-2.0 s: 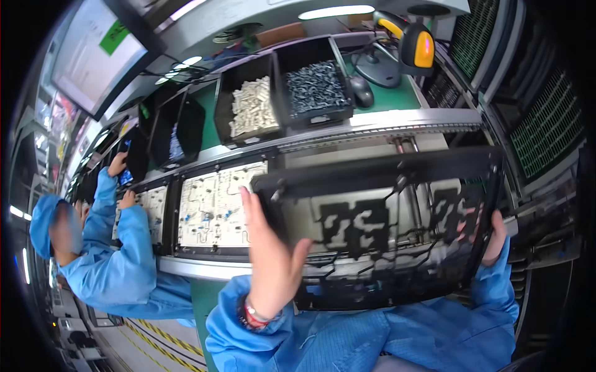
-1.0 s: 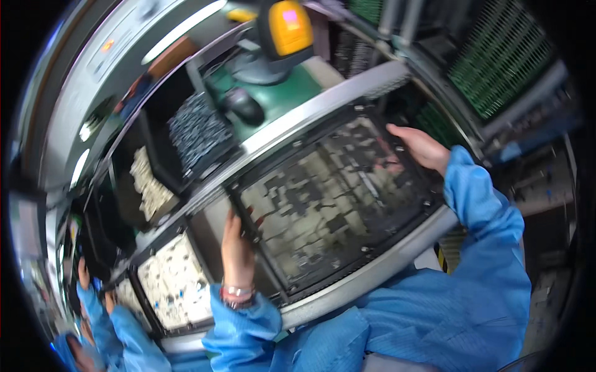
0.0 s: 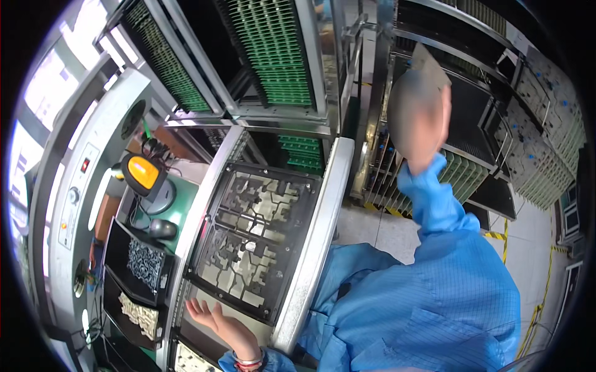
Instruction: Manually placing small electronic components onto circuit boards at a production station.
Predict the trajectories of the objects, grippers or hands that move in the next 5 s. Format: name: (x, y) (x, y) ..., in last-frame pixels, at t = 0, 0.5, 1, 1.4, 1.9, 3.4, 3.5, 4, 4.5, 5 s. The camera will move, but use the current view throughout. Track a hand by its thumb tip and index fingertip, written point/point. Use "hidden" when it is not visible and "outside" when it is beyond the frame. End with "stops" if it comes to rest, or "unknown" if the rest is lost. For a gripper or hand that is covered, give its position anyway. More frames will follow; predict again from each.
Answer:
cream circuit board: (424, 88) (339, 216) (253, 264) (263, 252) (253, 237) (240, 263) stops
left hand: (215, 307)/(190, 297) (300, 239)/(320, 218) (206, 301)/(210, 294) (188, 306)/(172, 291) (205, 328)/(191, 315) (246, 329)/(235, 312) (244, 331)/(234, 315) (191, 295)/(179, 284) (199, 293)/(190, 279) (198, 292)/(196, 283)
right hand: (420, 106)/(444, 85) (447, 291)/(509, 247) (312, 174)/(282, 153) (267, 185)/(256, 174) (261, 181)/(252, 174) (264, 231)/(250, 229) (275, 213)/(258, 210) (292, 211)/(283, 211) (208, 231)/(196, 229) (203, 240)/(204, 235)

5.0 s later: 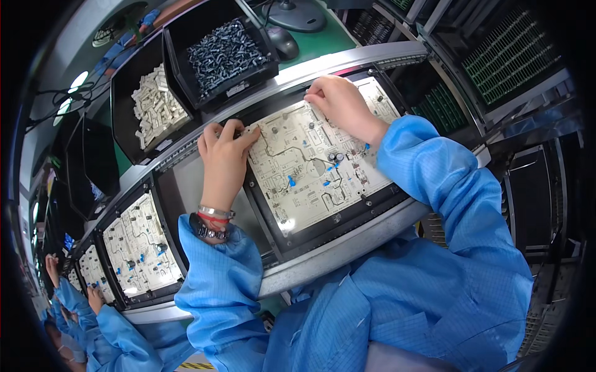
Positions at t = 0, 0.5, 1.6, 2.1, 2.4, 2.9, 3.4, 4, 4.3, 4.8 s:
small white connector: hidden hidden hidden (153, 76) hidden hidden hidden hidden (249, 177) (270, 161)
left hand: (248, 145)/(256, 133) (246, 148)/(258, 135) (163, 100)/(168, 97) (168, 74)/(165, 69) unknown
right hand: (309, 100)/(313, 96) (370, 70)/(374, 70) (268, 53)/(268, 48) (246, 73)/(245, 76) (245, 75)/(247, 77) (248, 59)/(249, 54) (286, 75)/(277, 73) (306, 208)/(300, 203) (299, 208)/(294, 202) (277, 86)/(263, 83)

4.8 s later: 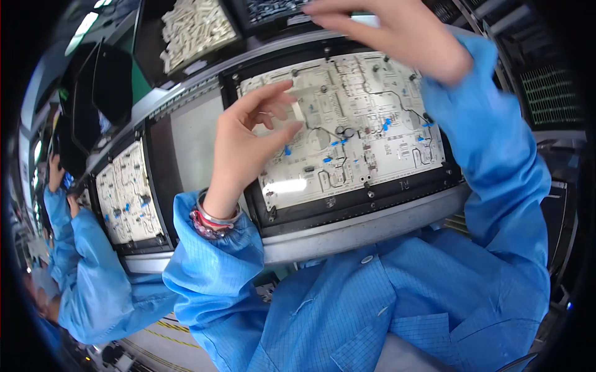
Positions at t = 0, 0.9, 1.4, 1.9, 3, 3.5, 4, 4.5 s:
small white connector: hidden hidden hidden hidden (275, 79) (334, 85) (362, 99) (353, 98)
left hand: (295, 126)/(292, 87) (326, 126)/(340, 87) (333, 127)/(351, 101) (212, 44)/(215, 42) (270, 85)/(275, 68) (327, 97)/(334, 75) (360, 110)/(369, 91) (353, 112)/(361, 89)
right hand: (327, 25)/(309, 20) outside (293, 7)/(291, 8) outside (359, 161)/(361, 158) (356, 164)/(354, 157) (341, 182)/(339, 170) (338, 177)/(339, 171)

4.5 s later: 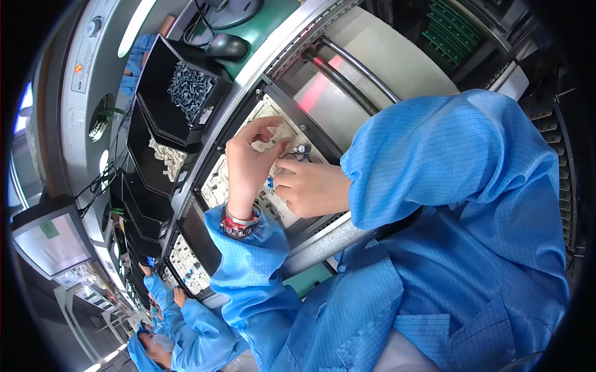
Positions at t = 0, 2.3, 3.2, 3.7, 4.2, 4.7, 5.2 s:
cream circuit board: hidden hidden (509, 366) (556, 209) (372, 52) (363, 10) (359, 15)
black board carrier pallet: hidden hidden hidden hidden (289, 321) (324, 308) (272, 342)
left hand: (286, 143)/(278, 122) (291, 182)/(291, 157) (291, 172)/(296, 140) (256, 214)/(255, 191) (237, 321)/(230, 320) (288, 331)/(289, 334) (251, 371)/outside

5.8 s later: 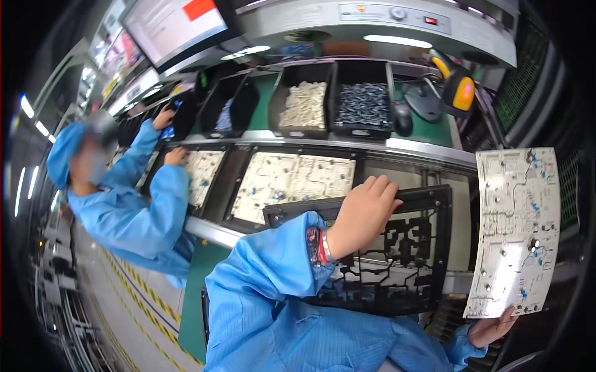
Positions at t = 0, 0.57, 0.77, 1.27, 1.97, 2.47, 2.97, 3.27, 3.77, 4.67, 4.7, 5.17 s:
cream circuit board: (514, 232) (436, 164) (384, 232) (384, 269) (384, 267) (370, 263) (408, 241) (426, 224) (423, 223) (416, 218) stops
black board carrier pallet: (372, 251) (358, 278) (358, 278) (371, 262) (368, 256) (368, 258) (407, 241) (426, 226) (423, 226) (414, 222) stops
left hand: (391, 207)/(396, 185) (352, 200)/(362, 181) (335, 220)/(334, 217) (300, 224)/(301, 204) (307, 251)/(285, 224) (308, 248)/(283, 223) (352, 215)/(340, 175) (381, 194)/(373, 163) (384, 194)/(384, 163) (361, 251)/(378, 239) (362, 249)/(378, 238) (375, 222)/(386, 220)
right hand: (514, 308)/(520, 297) (460, 275)/(471, 253) (505, 270)/(513, 233) (441, 280)/(465, 246) (444, 278)/(465, 250) (461, 271)/(483, 245) (470, 237)/(484, 211) (478, 220)/(485, 199) (477, 216)/(486, 197) (458, 250)/(457, 238) (468, 247)/(467, 234) (473, 265)/(473, 253)

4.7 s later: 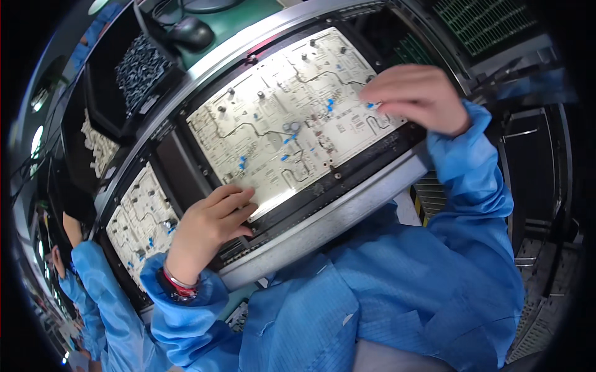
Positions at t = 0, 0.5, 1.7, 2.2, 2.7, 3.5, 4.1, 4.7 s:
small white connector: hidden hidden hidden hidden (130, 124) (114, 138) (188, 163) (198, 157)
small dark electronic component: hidden hidden hidden hidden hidden (188, 113) (258, 178) (252, 183)
left hand: (247, 233)/(251, 206) (228, 197)/(237, 184) (192, 133)/(206, 110) (196, 133)/(204, 109) (127, 131)/(129, 121) (104, 146)/(113, 138) (190, 172)/(185, 151) (206, 169)/(182, 145)
right hand: (385, 123)/(370, 105) (408, 129)/(398, 115) (325, 23)/(317, 11) (331, 27)/(337, 26) (173, 70)/(168, 66) (203, 106)/(199, 104) (277, 173)/(270, 168) (262, 158)/(231, 138)

